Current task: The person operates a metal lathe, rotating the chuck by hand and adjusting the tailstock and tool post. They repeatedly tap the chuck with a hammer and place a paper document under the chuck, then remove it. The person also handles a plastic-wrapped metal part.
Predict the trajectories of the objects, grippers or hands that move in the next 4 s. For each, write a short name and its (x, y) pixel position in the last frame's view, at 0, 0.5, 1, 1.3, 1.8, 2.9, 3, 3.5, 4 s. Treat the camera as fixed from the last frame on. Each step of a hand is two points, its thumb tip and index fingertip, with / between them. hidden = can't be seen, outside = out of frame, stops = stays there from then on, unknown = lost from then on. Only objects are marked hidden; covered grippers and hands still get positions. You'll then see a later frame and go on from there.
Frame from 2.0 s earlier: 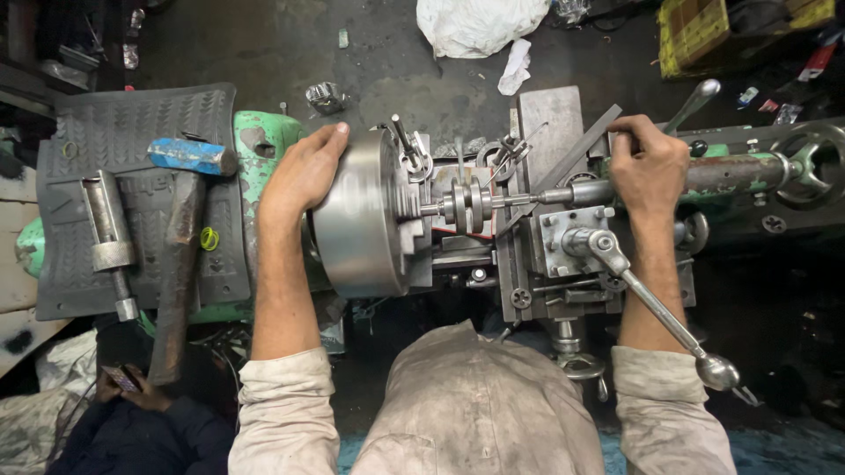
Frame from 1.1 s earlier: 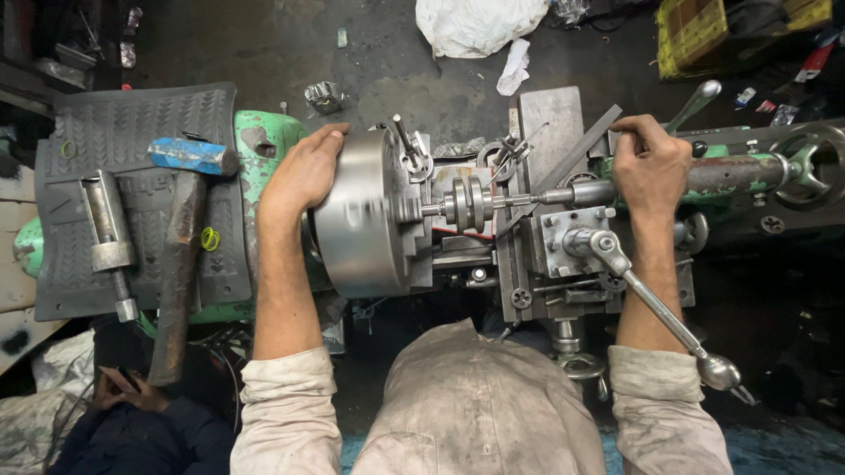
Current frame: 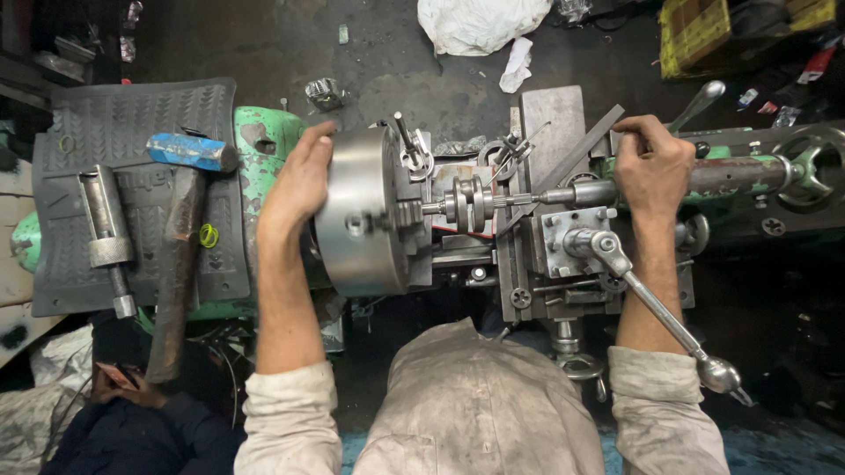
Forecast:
left hand: (320, 141)/(328, 128) (340, 276)/(332, 259) (373, 301)/(368, 299) (347, 297)/(334, 294) (325, 267)/(337, 280) (371, 292)/(370, 270) (374, 285)/(371, 269) (348, 286)/(362, 277) (341, 225)/(319, 205)

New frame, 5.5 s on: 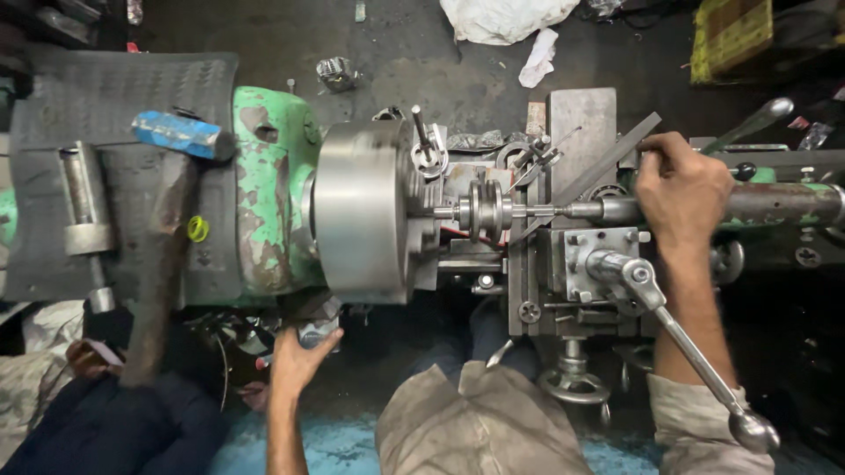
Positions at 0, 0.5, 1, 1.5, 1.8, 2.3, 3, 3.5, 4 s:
round steel lathe chuck: (366, 211) (366, 211) (368, 220) (360, 223) (358, 223) (357, 223) (353, 223) (357, 228) (355, 217)
left hand: (338, 332)/(307, 322) (326, 328)/(276, 324) (339, 167)/(344, 136) (336, 142)/(345, 126) (339, 137)/(348, 122) (333, 141)/(343, 124) (339, 312)/(309, 288) (375, 319)/(337, 304) (314, 264)/(286, 259)
right hand: (655, 151)/(647, 149) (664, 157)/(648, 150) (665, 159)/(650, 152) (661, 158)/(657, 156) (662, 160)/(650, 154) (662, 151)/(652, 157) (668, 166)/(654, 163) stops

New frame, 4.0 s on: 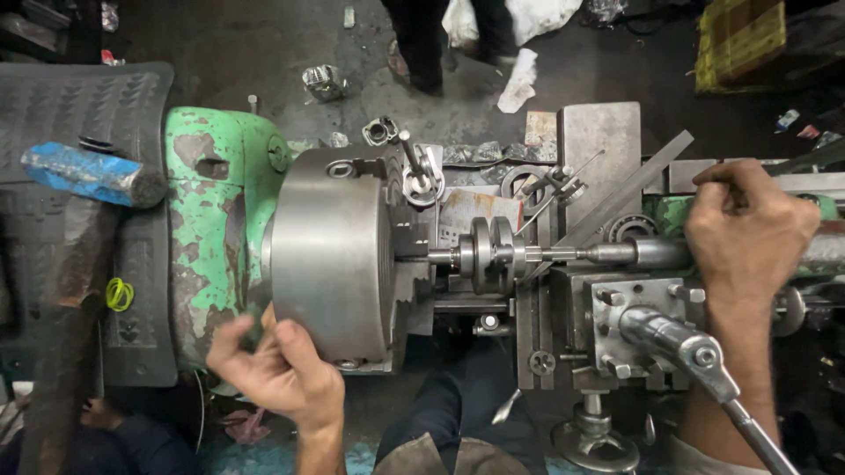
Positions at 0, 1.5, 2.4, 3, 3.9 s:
round steel lathe chuck: (334, 260) (353, 256) (355, 288) (323, 287) (323, 287)
short steel punch bar: (626, 361) (626, 361) (626, 361) (601, 378) outside
left hand: (283, 319)/(246, 313) (353, 326)/(348, 302) (340, 349)/(345, 317) (349, 353)/(351, 349) outside
right hand: (727, 186)/(705, 190) (717, 179)/(709, 175) (722, 391)/(722, 373) (599, 412)/(611, 385) (36, 448)/(48, 443)

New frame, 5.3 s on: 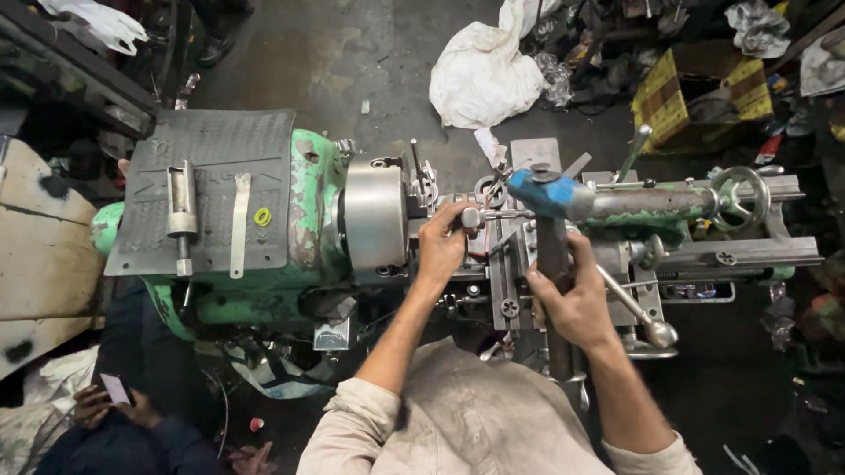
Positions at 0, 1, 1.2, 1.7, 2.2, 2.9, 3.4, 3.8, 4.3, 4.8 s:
blue-headed hammer: (552, 251) (437, 258) (351, 240) (250, 210) (236, 224) stops
short steel punch bar: (470, 220) (321, 261) (208, 236) (222, 227) (211, 249) stops
metal tailstock handwheel: (741, 201) (741, 201) (741, 201) (741, 201) (741, 201) (734, 202) (733, 197) (732, 195) (718, 185) (718, 185)
left hand: (469, 227)/(474, 205) (304, 286)/(303, 262) (212, 247)/(190, 232) (213, 235)/(199, 223) (292, 342)/(284, 340) (298, 331)/(301, 335) (297, 330)/(301, 333) (336, 337)/(310, 330) (351, 331)/(307, 326) (350, 328)/(307, 326)
right hand: (530, 275)/(550, 238) (413, 288)/(423, 234) (329, 264)/(312, 204) (251, 243)/(242, 198) (790, 232)/(809, 221) (749, 186)/(748, 186) (750, 186)/(750, 188) (751, 186)/(752, 190) (587, 181)/(580, 166) (493, 187)/(474, 168)

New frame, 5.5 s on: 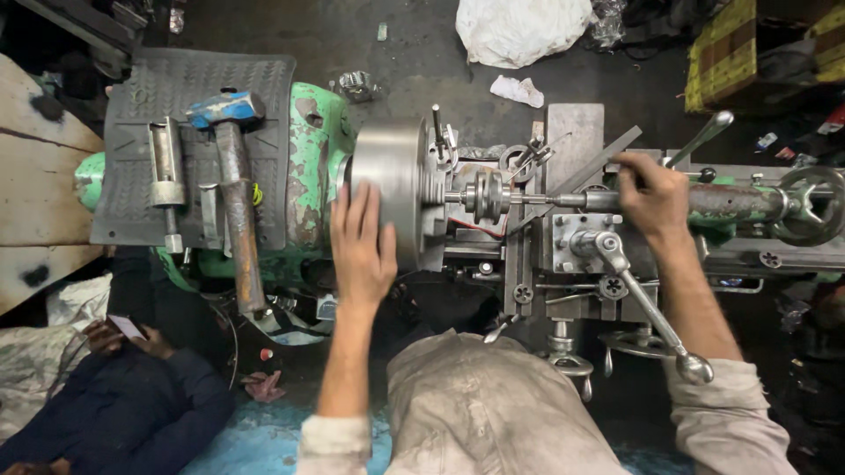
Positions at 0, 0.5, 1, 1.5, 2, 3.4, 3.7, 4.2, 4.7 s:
round steel lathe chuck: (391, 195) (398, 193) (398, 192) (398, 191) (397, 193) (388, 197) (357, 237) stops
left hand: (387, 226)/(373, 193) (384, 126)/(386, 110) (381, 125)/(384, 110) (380, 122)/(383, 108) (374, 122)/(373, 108) (371, 253)/(363, 246) (266, 275)/(218, 271) (234, 250)/(178, 254) (241, 260)/(233, 261)
right hand: (621, 166)/(614, 159) (625, 167)/(620, 162) (628, 167)/(622, 161) (626, 167)/(620, 162) (625, 168)/(619, 163) (654, 199)/(657, 173) (701, 284)/(705, 261) (547, 371)/(527, 360) (436, 393)/(418, 383)

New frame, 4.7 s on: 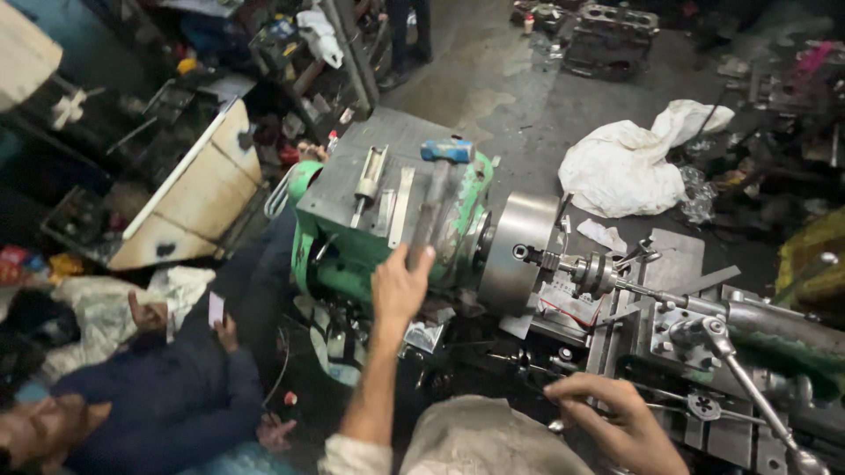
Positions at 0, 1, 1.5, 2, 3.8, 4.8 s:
round steel lathe chuck: (520, 251) (544, 256) (539, 257) (540, 258) (524, 258) (524, 258)
blue-headed hammer: (430, 208) (633, 379) outside (634, 347) (419, 229) (419, 229)
left hand: (431, 250)/(413, 254) (545, 232)/(533, 215) (542, 230)/(532, 221) (545, 240)/(535, 224) (402, 246)/(395, 241) (430, 327)/(416, 325)
right hand: (565, 404)/(549, 391) (641, 341)/(635, 347) outside (646, 318)/(636, 326) unknown

